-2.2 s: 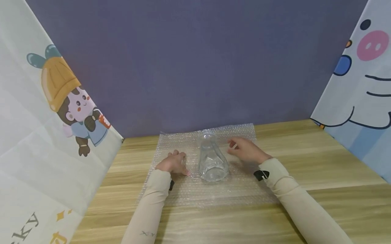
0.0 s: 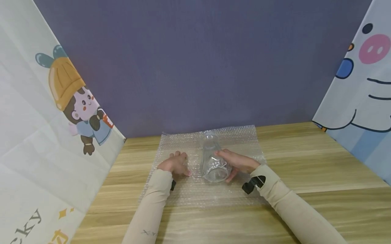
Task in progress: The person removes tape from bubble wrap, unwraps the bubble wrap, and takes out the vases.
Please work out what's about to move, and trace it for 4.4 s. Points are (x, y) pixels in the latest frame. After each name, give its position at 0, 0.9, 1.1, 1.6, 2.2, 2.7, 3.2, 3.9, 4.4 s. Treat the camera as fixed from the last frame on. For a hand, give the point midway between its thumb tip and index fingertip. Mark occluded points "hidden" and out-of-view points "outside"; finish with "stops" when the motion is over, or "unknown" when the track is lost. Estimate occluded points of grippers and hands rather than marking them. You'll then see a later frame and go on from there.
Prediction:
clear glass vase: (213, 161) (214, 161) (214, 161) (214, 161) (213, 162) (215, 160) (217, 150) (223, 144) (225, 141)
right hand: (217, 156) (217, 156) (217, 156) (217, 156) (217, 159) (217, 156) (220, 149) (225, 140) (226, 137)

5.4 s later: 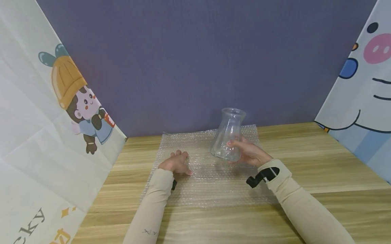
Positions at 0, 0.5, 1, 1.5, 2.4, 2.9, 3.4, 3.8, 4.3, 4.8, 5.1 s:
clear glass vase: (229, 136) (230, 136) (232, 136) (233, 137) (236, 133) (240, 130) (243, 128) (246, 125) (251, 123) stops
right hand: (230, 139) (231, 141) (232, 140) (234, 139) (238, 136) (242, 133) (244, 131) (247, 129) (251, 127) stops

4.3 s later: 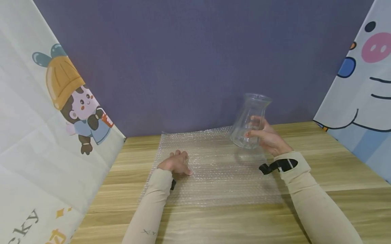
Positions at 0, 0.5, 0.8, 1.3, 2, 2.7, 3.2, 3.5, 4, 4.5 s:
clear glass vase: (250, 123) (252, 122) (252, 122) (253, 122) (255, 121) (257, 120) (260, 119) (261, 118) (263, 118) (266, 117)
right hand: (251, 126) (253, 125) (252, 126) (254, 125) (256, 124) (258, 123) (261, 122) (261, 123) (263, 121) (264, 120)

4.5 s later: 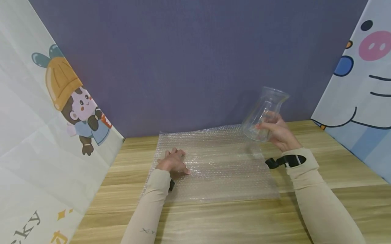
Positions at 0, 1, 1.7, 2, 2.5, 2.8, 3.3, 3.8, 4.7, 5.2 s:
clear glass vase: (265, 116) (272, 115) (276, 117) (278, 117) (279, 118) (281, 118) (282, 119) (281, 121) (282, 123) (281, 125)
right hand: (263, 119) (271, 118) (276, 119) (277, 118) (279, 120) (281, 121) (281, 122) (281, 123) (283, 124) (283, 125)

